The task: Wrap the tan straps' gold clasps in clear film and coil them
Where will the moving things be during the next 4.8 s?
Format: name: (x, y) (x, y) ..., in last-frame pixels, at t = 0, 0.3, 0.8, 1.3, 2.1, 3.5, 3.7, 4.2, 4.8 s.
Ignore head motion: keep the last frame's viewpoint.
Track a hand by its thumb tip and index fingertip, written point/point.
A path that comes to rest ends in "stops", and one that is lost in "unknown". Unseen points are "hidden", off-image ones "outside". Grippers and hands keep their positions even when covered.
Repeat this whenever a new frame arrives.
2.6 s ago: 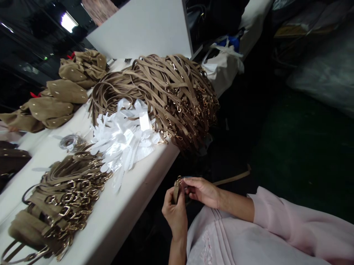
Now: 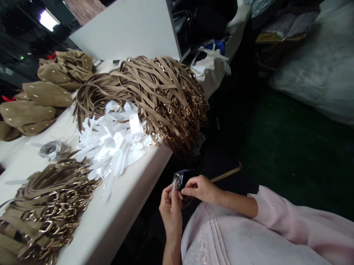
tan strap with gold clasp: (177, 184) (183, 187) (183, 184) (192, 184) (204, 163) (198, 190) (188, 185) (188, 194) (194, 193)
clear plastic film sleeve: (180, 178) (183, 180) (184, 174) (192, 170) (187, 149) (191, 156) (188, 169) (195, 173) (195, 177)
left hand: (176, 188)/(176, 187) (182, 191)/(182, 195) (186, 194)/(179, 190) (196, 193)/(196, 188) (195, 181)/(183, 160) (199, 214)/(209, 200) (188, 195)/(200, 192) (190, 195)/(196, 201) (194, 201)/(202, 209)
right hand: (181, 192)/(186, 193) (184, 193)/(180, 188) (184, 196)/(184, 197) (193, 172)/(192, 174) (204, 148)/(201, 150) (196, 164)/(193, 165) (193, 172)/(191, 174) (192, 188)/(187, 190) (196, 181)/(195, 185)

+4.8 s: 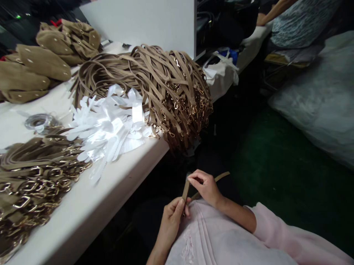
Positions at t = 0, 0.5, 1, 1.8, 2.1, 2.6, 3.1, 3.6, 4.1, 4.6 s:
tan strap with gold clasp: (186, 191) (188, 186) (187, 184) (186, 183) (184, 178) (183, 179) (186, 188) (173, 175) (172, 181) (171, 187)
clear plastic film sleeve: (189, 176) (191, 168) (188, 168) (196, 169) (188, 169) (183, 174) (182, 169) (181, 165) (177, 169) (173, 174)
left hand: (185, 198)/(191, 208) (189, 193)/(194, 194) (188, 188)/(191, 192) (183, 188)/(187, 181) (181, 182)/(183, 176) (180, 190)/(183, 184) (185, 195)/(189, 196) (173, 175)/(172, 180) unknown
right hand: (189, 179)/(187, 183) (192, 172)/(190, 175) (194, 180)/(189, 182) (192, 184)/(189, 185) (187, 178)/(188, 178) (183, 181)/(184, 183) (187, 186)/(185, 189) (183, 179)/(184, 172) unknown

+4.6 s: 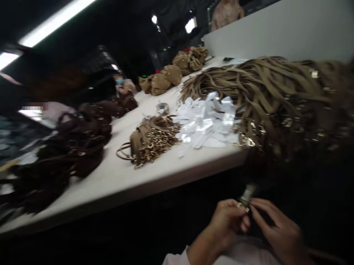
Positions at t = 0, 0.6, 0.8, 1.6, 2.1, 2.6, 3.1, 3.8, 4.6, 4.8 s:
tan strap with gold clasp: (244, 204) (249, 208) (250, 207) (245, 201) (249, 205) (250, 211) (254, 213) (258, 217) (265, 212) (260, 220)
clear plastic film sleeve: (249, 192) (257, 191) (262, 195) (255, 193) (252, 192) (260, 202) (259, 200) (266, 202) (280, 199) (268, 205)
left hand: (246, 213)/(243, 213) (248, 209)/(248, 213) (249, 208)/(250, 215) (250, 205)/(250, 201) (251, 211)/(248, 203) (253, 216)/(246, 207) (251, 218)/(256, 222) (260, 222)/(257, 225) (265, 213)/(262, 222) (266, 225)/(264, 231)
right hand: (252, 211)/(249, 208) (259, 208)/(257, 208) (259, 209)/(258, 213) unknown

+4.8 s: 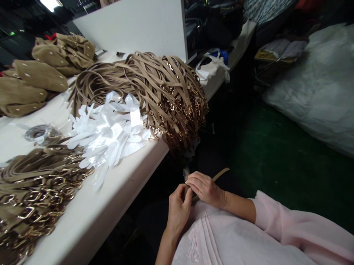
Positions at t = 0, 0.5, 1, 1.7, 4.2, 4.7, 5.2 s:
tan strap with gold clasp: (187, 188) (182, 181) (184, 182) (188, 185) hidden hidden (103, 77)
clear plastic film sleeve: (186, 173) (181, 173) (185, 177) (188, 179) hidden (159, 95) (203, 121)
left hand: (191, 188)/(192, 192) (182, 185)/(186, 189) (185, 186)/(188, 192) (189, 185)/(187, 183) unknown

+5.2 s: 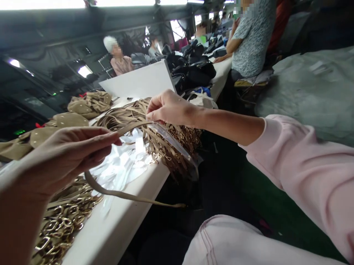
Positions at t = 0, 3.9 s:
tan strap with gold clasp: (121, 132) (67, 139)
clear plastic film sleeve: (176, 146) (121, 150)
left hand: (120, 138)/(121, 138) (71, 149)/(83, 140)
right hand: (148, 117)/(150, 119) (91, 131)/(74, 128)

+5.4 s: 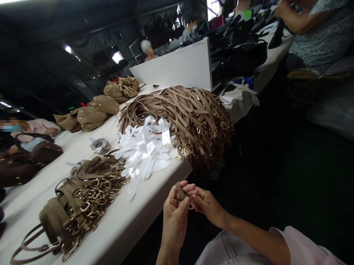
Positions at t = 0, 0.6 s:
left hand: (190, 196)/(185, 183) (190, 203)/(186, 190)
right hand: (191, 194)/(190, 202) (193, 201)/(187, 205)

